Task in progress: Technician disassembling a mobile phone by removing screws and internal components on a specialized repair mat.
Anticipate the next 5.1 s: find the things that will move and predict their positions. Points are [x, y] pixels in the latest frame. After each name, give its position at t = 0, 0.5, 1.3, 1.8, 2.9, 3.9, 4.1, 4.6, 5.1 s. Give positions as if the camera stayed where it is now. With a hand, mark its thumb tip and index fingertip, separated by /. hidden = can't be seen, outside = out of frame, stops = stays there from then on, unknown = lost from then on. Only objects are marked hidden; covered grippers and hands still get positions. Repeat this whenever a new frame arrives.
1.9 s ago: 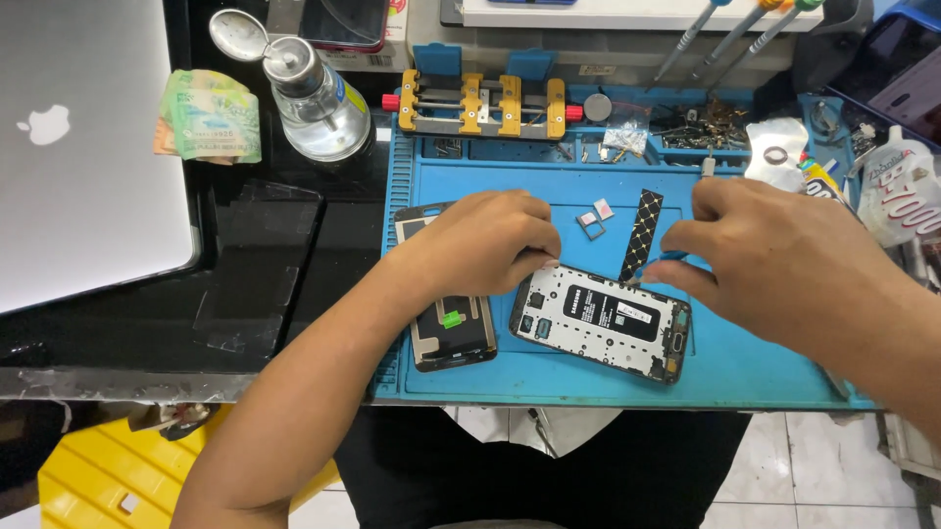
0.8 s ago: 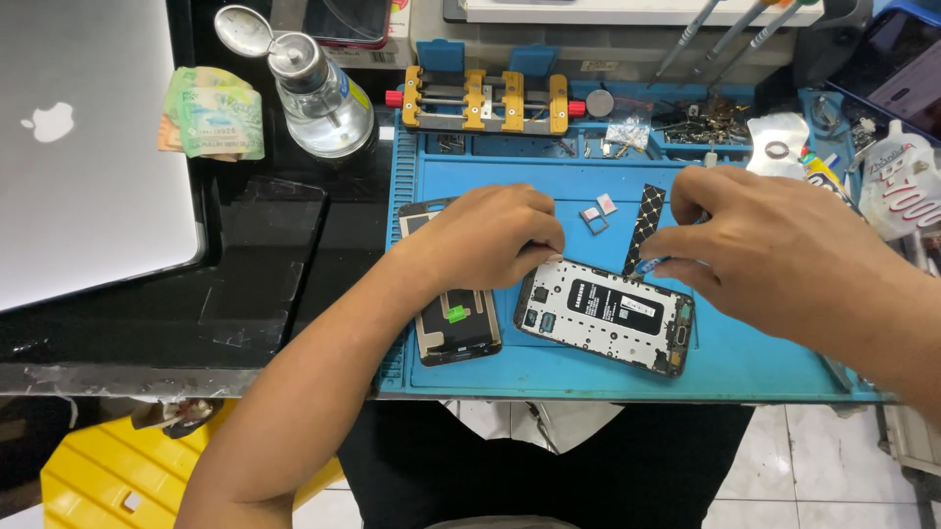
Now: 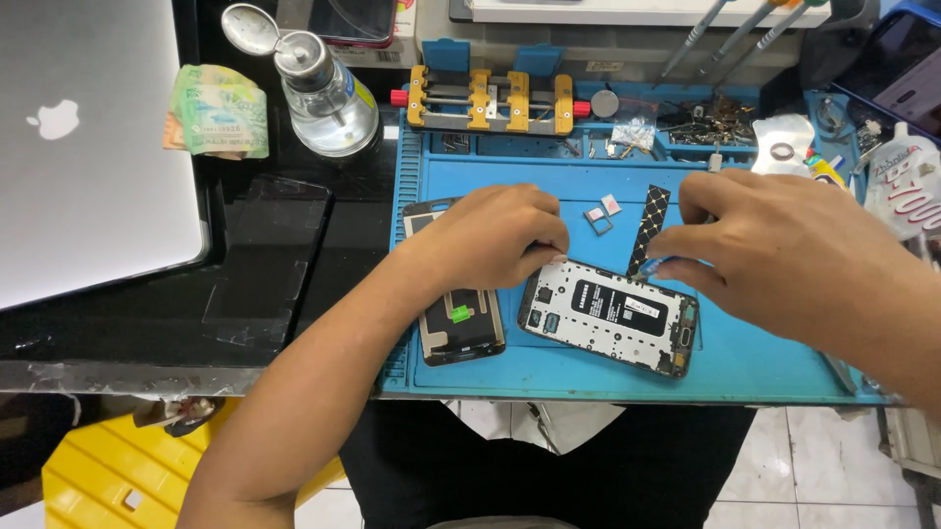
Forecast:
blue precision screwdriver: [657, 264] [658, 264] [672, 259] [674, 257] [658, 269] [619, 227] [617, 222] [646, 206] [659, 218]
left hand: [558, 255]/[555, 260] [557, 256]/[556, 259] [558, 256]/[555, 259] [559, 255]/[555, 260] [558, 255]/[557, 258] [577, 247]/[572, 237] [572, 238]/[566, 236] [526, 203]/[533, 201] [520, 200]/[538, 199]
right hand: [668, 275]/[667, 251] [669, 275]/[657, 249] [677, 281]/[667, 242] [678, 281]/[666, 239] [688, 278]/[668, 256] [650, 243]/[640, 231] [649, 241]/[638, 225] [678, 222]/[668, 205] [689, 229]/[682, 214]

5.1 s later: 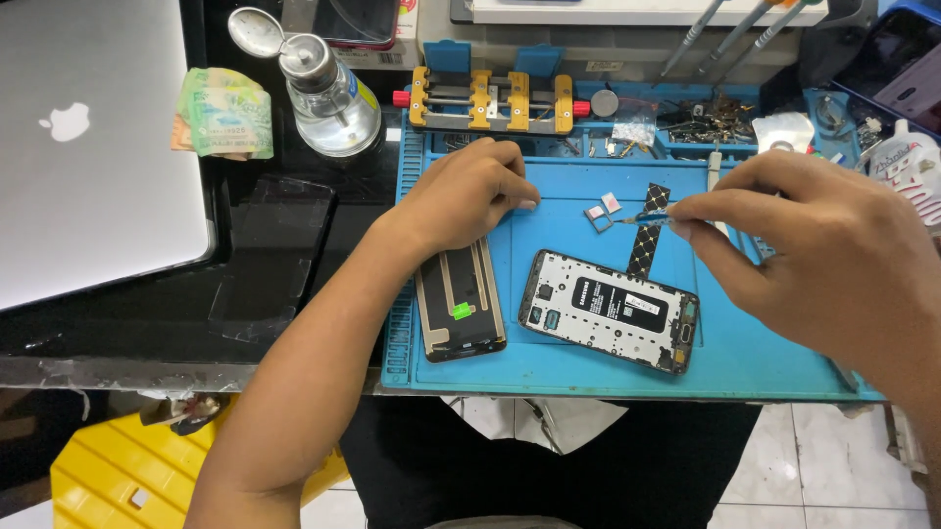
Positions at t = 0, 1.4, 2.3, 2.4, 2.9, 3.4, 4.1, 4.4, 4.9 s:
blue precision screwdriver: [657, 216] [710, 246] [705, 248] [707, 251] [706, 247] [692, 238] [680, 240] [674, 238] [671, 233]
opened phone body: [609, 312] [609, 312] [609, 312] [609, 312] [580, 297] [577, 297] stops
phone display panel with green sticker: [457, 284] [475, 276] [428, 260] [428, 254] stops
left hand: [520, 200]/[538, 199] [522, 314]/[485, 232] [405, 333]/[394, 327] [423, 338]/[410, 305] [561, 345]/[550, 262] [559, 345]/[544, 266] [556, 345]/[525, 264] [495, 296]/[441, 248] [468, 279]/[407, 237]
right hand: [686, 227]/[680, 212] [714, 248]/[739, 229] [696, 260]/[712, 236] [696, 263]/[710, 238] [698, 258]/[711, 240] [670, 254]/[674, 234] [658, 254]/[668, 237] [650, 251]/[663, 238] [648, 242]/[665, 234]

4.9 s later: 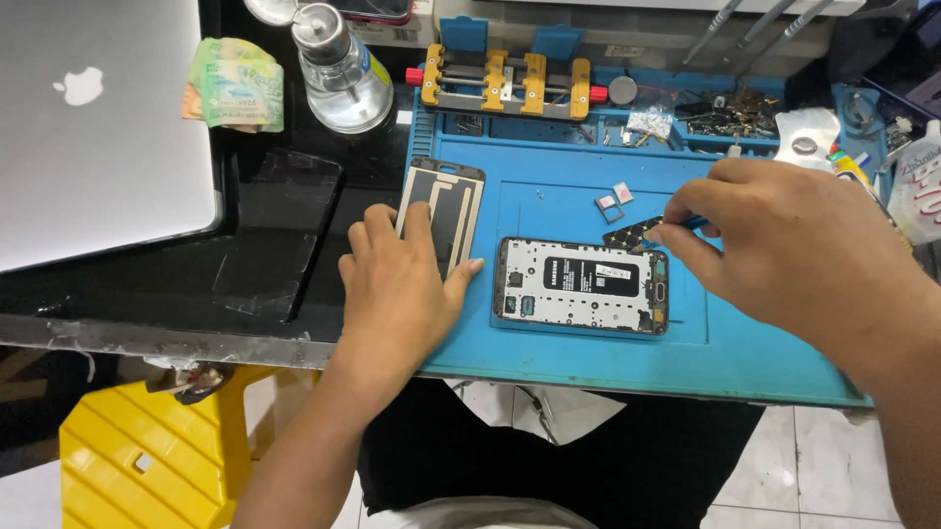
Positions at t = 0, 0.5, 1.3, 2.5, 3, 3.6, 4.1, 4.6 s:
phone display panel with green sticker: [440, 228] [431, 246] stops
left hand: [478, 263]/[418, 217] [517, 286]/[466, 236] [617, 367]/[593, 309] [613, 361]/[597, 310] stops
right hand: [664, 233]/[682, 226] [667, 234]/[687, 228] [667, 226]/[717, 233] [657, 228]/[741, 257] [658, 237]/[709, 235] [673, 253]/[673, 225] [671, 241]/[715, 232] [654, 247]/[699, 223]

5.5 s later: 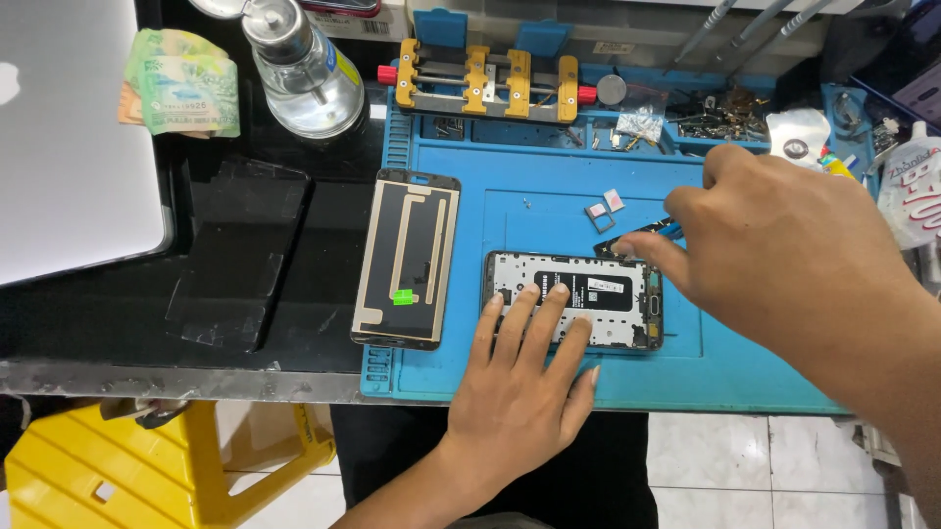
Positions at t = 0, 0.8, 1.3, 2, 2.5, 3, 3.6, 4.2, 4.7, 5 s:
right hand: [634, 252]/[697, 236] [645, 238]/[699, 243] [640, 248]/[697, 244] [647, 254]/[669, 232] [642, 256]/[680, 234] [643, 246]/[686, 237] [645, 254]/[666, 235] [640, 253]/[684, 236] [643, 254]/[691, 228] [643, 255]/[674, 231]

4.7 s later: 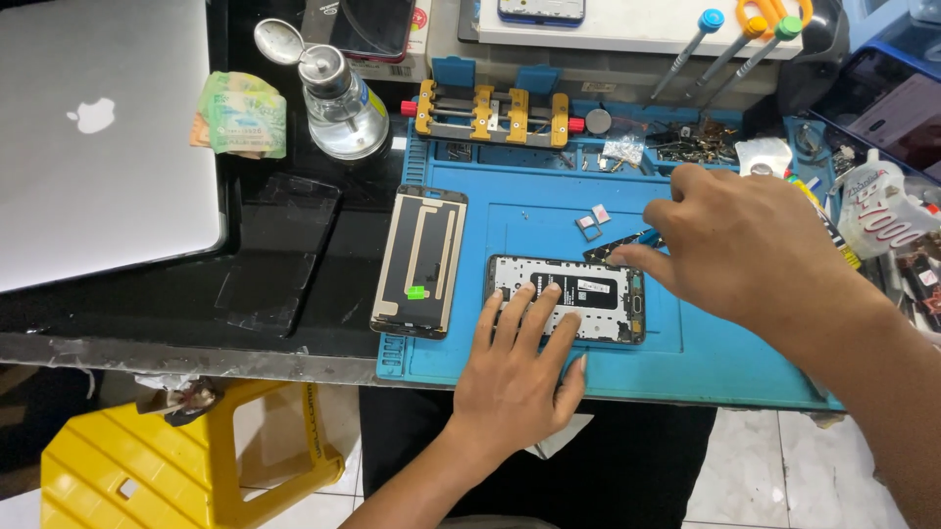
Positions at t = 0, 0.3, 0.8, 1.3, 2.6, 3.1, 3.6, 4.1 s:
blue precision screwdriver: [648, 237] [634, 240] [631, 244] [635, 244] [651, 235] [642, 241] [646, 254] [701, 241]
left hand: [582, 360]/[576, 316] [583, 360]/[576, 316] [583, 359]/[576, 316] [583, 358]/[575, 316] [582, 358]/[575, 315] [583, 358]/[575, 315] [584, 355]/[574, 314] [572, 256]/[595, 242]
right hand: [624, 258]/[666, 236] [624, 259]/[650, 238] [626, 257]/[639, 237] [628, 261]/[639, 237] [627, 253]/[651, 236] [633, 256]/[635, 234] [655, 261]/[648, 253] [687, 234]/[702, 225]

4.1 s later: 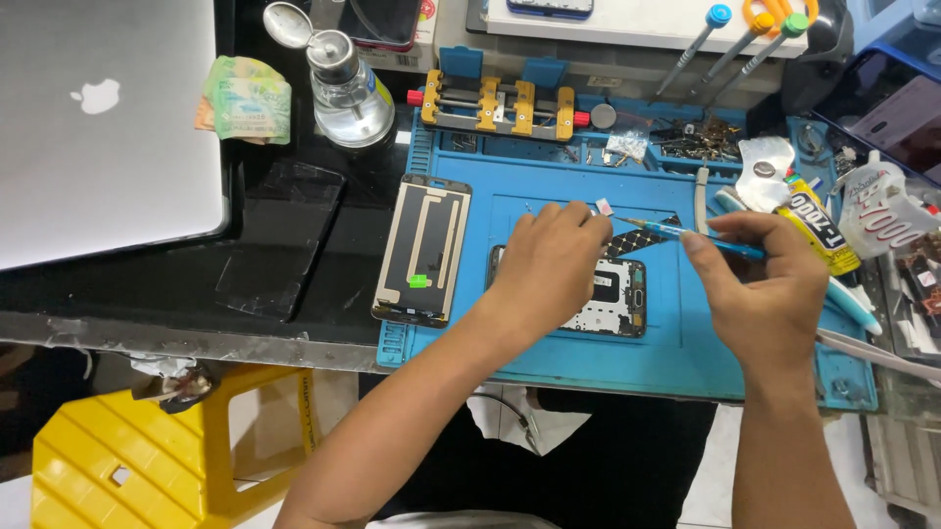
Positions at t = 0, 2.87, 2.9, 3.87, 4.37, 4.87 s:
blue precision screwdriver: [703, 241] [666, 224] [666, 225] [699, 211] [687, 217] [684, 213]
left hand: [574, 254]/[597, 240] [658, 526]/[664, 484] [652, 450]/[650, 414] [581, 304]/[601, 286] [590, 296]/[601, 273] [592, 297]/[599, 276]
right hand: [689, 234]/[704, 225] [643, 243]/[691, 181] [643, 243]/[691, 181] [673, 220]/[737, 161] [654, 224]/[719, 169] [646, 229]/[706, 172]

